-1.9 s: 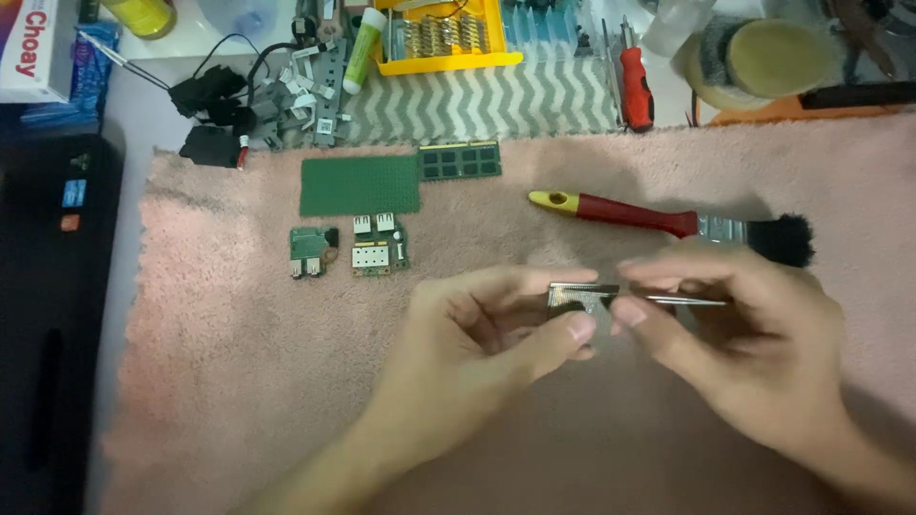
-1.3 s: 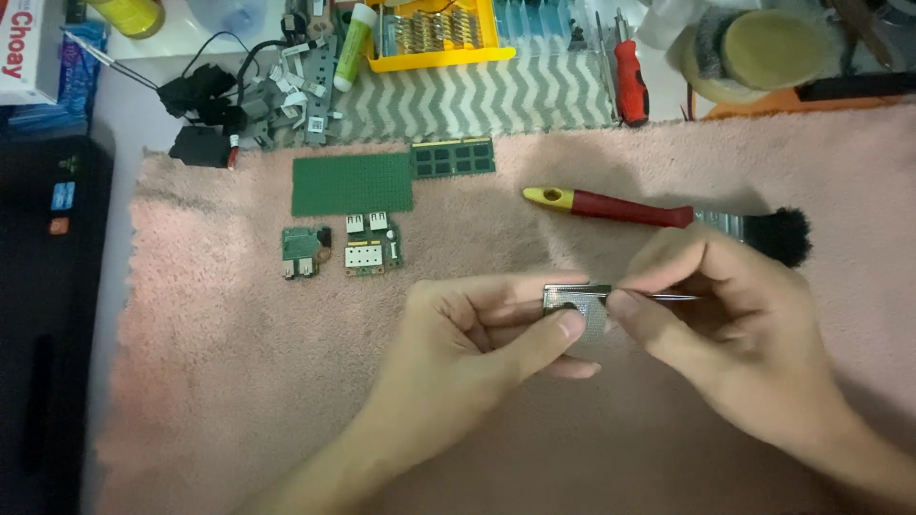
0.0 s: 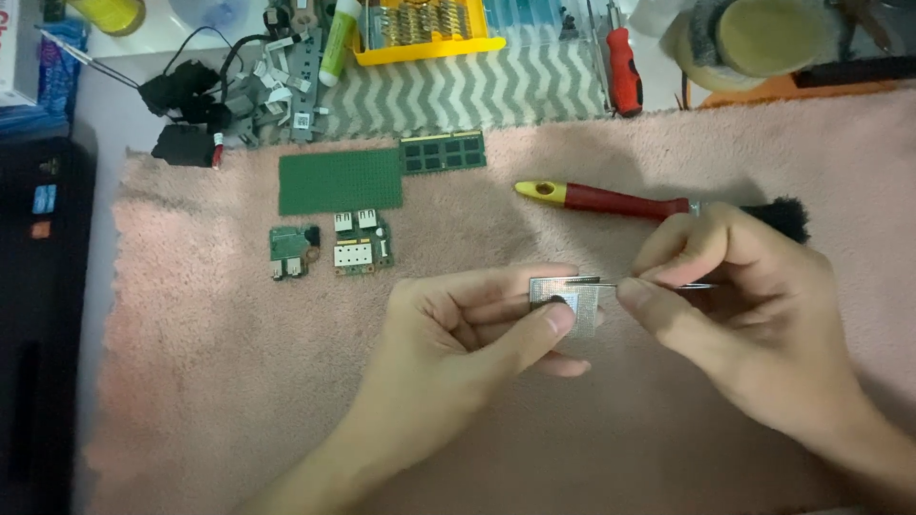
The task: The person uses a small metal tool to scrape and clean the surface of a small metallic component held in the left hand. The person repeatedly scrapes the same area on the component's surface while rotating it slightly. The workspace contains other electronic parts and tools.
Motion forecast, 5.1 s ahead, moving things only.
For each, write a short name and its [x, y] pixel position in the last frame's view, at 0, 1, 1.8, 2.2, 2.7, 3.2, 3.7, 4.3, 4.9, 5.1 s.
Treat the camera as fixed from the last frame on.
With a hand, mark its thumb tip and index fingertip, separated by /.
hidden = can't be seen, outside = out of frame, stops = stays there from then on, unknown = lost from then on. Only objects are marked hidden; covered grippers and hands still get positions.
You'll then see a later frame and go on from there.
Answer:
thin metal tweezers: [638, 285] [646, 287] [652, 283] [656, 281] [657, 281] [659, 278] [664, 275] stops
left hand: [565, 321]/[583, 292] [565, 323]/[581, 304] [564, 327]/[573, 311] [562, 322]/[575, 299] [559, 321]/[577, 278] [558, 319]/[576, 276] [552, 316]/[570, 273] [550, 312]/[567, 267] [546, 310]/[559, 291] [548, 308]/[566, 278]
right hand: [627, 292]/[678, 300] [629, 296]/[678, 302] [645, 286]/[695, 298] [651, 279]/[706, 297] [650, 280]/[705, 297] [649, 278]/[709, 294] [657, 272]/[710, 289] [659, 270]/[712, 285] stops

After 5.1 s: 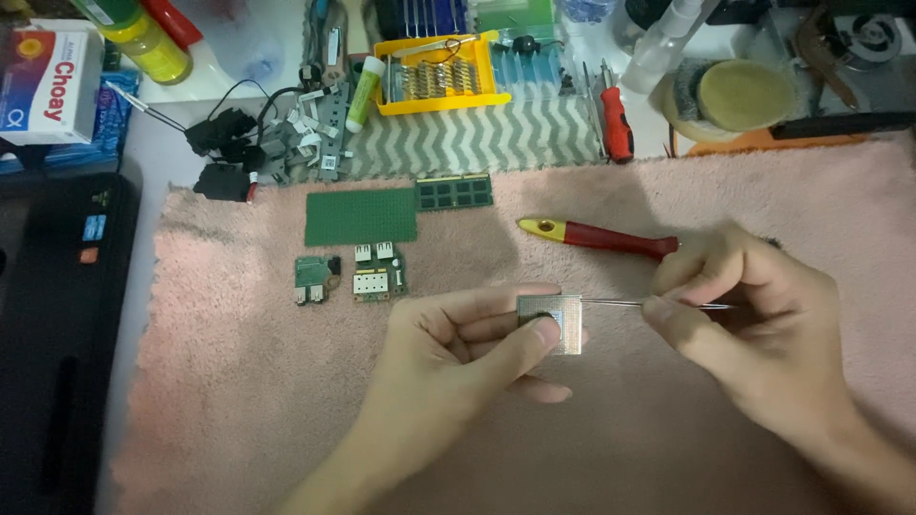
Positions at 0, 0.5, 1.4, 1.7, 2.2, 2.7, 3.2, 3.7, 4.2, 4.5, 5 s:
small square CPU chip: [550, 325] [549, 325] [567, 341] [573, 340] [575, 354] [576, 357] [576, 358] [579, 359] [577, 359] [579, 359] [566, 345]
thin metal tweezers: [657, 303] [657, 305] [627, 321] [625, 327] [643, 350] [647, 355] [651, 360] [653, 361] [652, 362] [652, 362] [608, 325]
left hand: [549, 334]/[566, 308] [548, 337]/[565, 299] [572, 352]/[591, 323] [575, 356]/[597, 318] [585, 374]/[596, 339] [580, 372]/[598, 347] [582, 376]/[599, 344] [581, 375]/[597, 347] [576, 369]/[596, 349] [576, 368]/[596, 355] [577, 369]/[589, 311]
right hand: [649, 304]/[703, 316] [647, 306]/[695, 322] [614, 326]/[668, 337] [610, 335]/[665, 344] [613, 364]/[663, 367] [612, 370]/[665, 374] [615, 373]/[661, 374] [614, 375]/[656, 377] [615, 374]/[656, 373] [611, 375]/[658, 376] [601, 338]/[608, 328]

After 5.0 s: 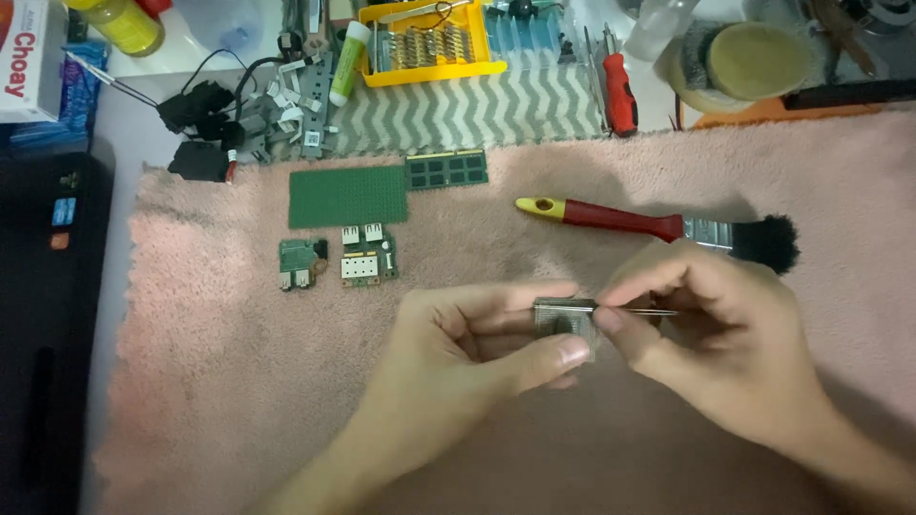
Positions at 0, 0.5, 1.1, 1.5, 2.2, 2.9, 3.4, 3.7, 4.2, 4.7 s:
small square CPU chip: [565, 330] [563, 326] [565, 326] [561, 323] [549, 320] [546, 324] [540, 324] stops
thin metal tweezers: [610, 309] [615, 311] [616, 311] [621, 303] [635, 300] [642, 304] stops
left hand: [577, 357]/[589, 294] [573, 349]/[587, 292] [572, 350]/[587, 297] [567, 344]/[578, 290] [559, 328]/[568, 295] [559, 313]/[569, 295] [553, 312]/[562, 288] [551, 306]/[560, 295] [551, 311]/[554, 290] [548, 312]/[553, 288]
right hand: [602, 322]/[610, 312] [604, 324]/[618, 313] [604, 321]/[621, 306] [610, 315]/[625, 301] [630, 305]/[667, 312] [635, 311]/[676, 321] [636, 307]/[677, 321] [639, 301]/[681, 317] stops

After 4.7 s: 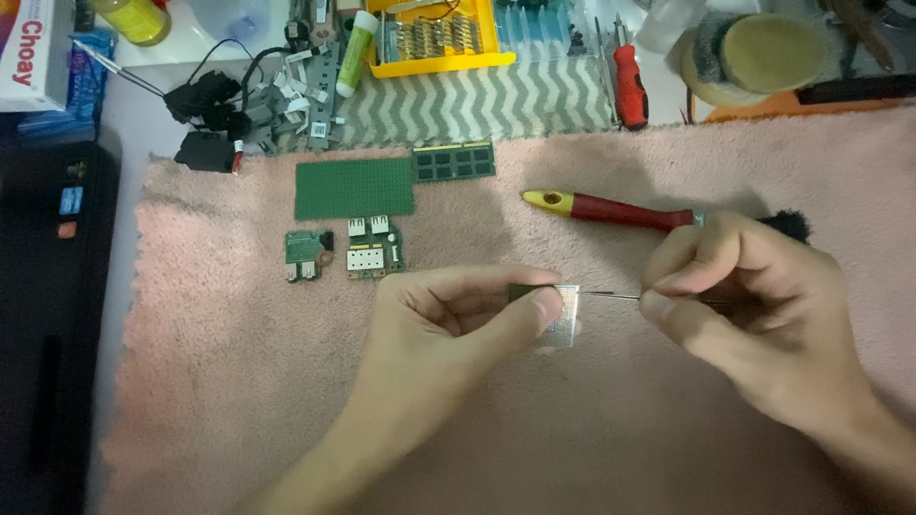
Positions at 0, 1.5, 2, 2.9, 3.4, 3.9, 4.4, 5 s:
small square CPU chip: [544, 316] [586, 323] [574, 296] [577, 291] [574, 290] [574, 285] [573, 275] [604, 309]
thin metal tweezers: [654, 298] [622, 302] [616, 277] [655, 279] [645, 279] [649, 278] [638, 277] [684, 315]
left hand: [558, 306]/[562, 282] [594, 347]/[606, 288] [584, 309]/[588, 268] [583, 287]/[588, 259] [582, 289]/[589, 269] [578, 286]/[590, 255] [589, 285]/[593, 269] [613, 323]/[625, 303]
right hand: [649, 303]/[695, 309] [607, 306]/[643, 311] [600, 280]/[623, 281] [614, 284]/[646, 285] [609, 288]/[640, 289] [618, 284]/[645, 289] [617, 291]/[637, 290] [642, 323]/[685, 327]

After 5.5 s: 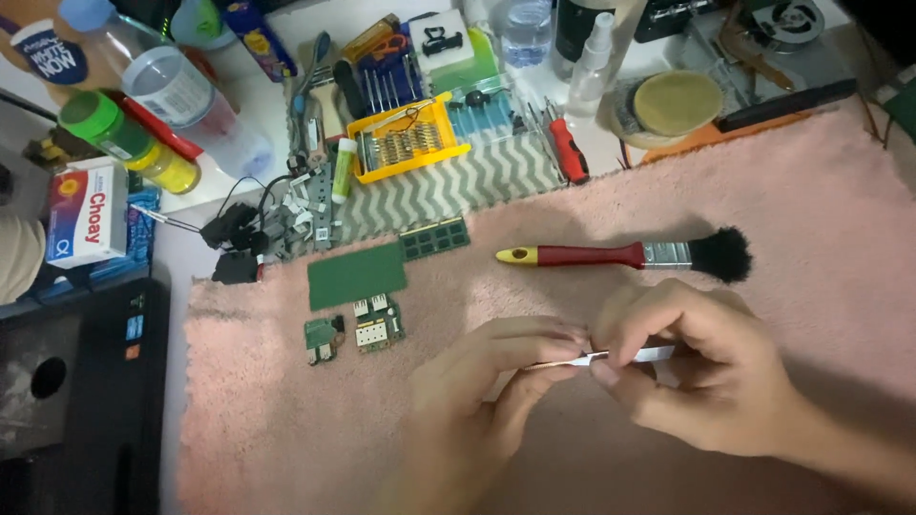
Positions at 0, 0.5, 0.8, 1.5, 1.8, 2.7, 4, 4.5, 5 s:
small square CPU chip: [560, 363] [552, 370] [549, 369] [552, 366] [547, 362] [542, 362] [532, 357] stops
thin metal tweezers: [620, 356] [617, 356] [608, 348] [608, 344] [611, 340] [621, 335] [628, 329] stops
left hand: [568, 366]/[570, 354] [584, 366]/[585, 355] [579, 373]/[577, 340] [570, 374]/[574, 336] [565, 374]/[566, 331] [558, 371]/[561, 329] [546, 359]/[553, 328] stops
right hand: [598, 369]/[619, 363] [598, 362]/[608, 356] [606, 355]/[601, 345] [605, 349]/[602, 343] [607, 346]/[602, 341] [611, 342]/[608, 336] [619, 328]/[620, 326] stops

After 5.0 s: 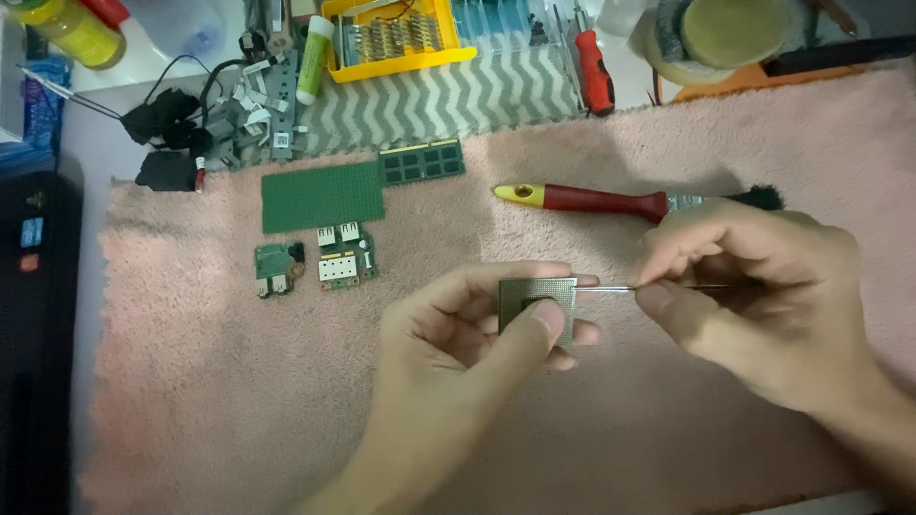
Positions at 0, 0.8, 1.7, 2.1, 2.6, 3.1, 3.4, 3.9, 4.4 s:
small square CPU chip: [537, 310] [535, 308] [537, 308] [560, 319] [566, 319] [566, 320] [566, 316] [546, 299] [554, 305]
thin metal tweezers: [651, 288] [651, 287] [647, 286] [621, 303] [609, 306] [611, 306] [609, 301] [613, 285] [607, 288]
left hand: [557, 314]/[567, 284] [554, 309]/[564, 280] [556, 314]/[564, 275] [580, 326]/[595, 295] [585, 332]/[598, 298] [591, 334]/[603, 292] [585, 327]/[597, 284] [568, 307]/[586, 290] [575, 320]/[589, 287]
right hand: [641, 282]/[644, 284] [643, 281]/[646, 282] [640, 285]/[645, 280] [613, 304]/[615, 300] [600, 313]/[631, 292] [604, 307]/[617, 301] [603, 306]/[611, 294] [608, 287]/[597, 279] [592, 300]/[595, 284]

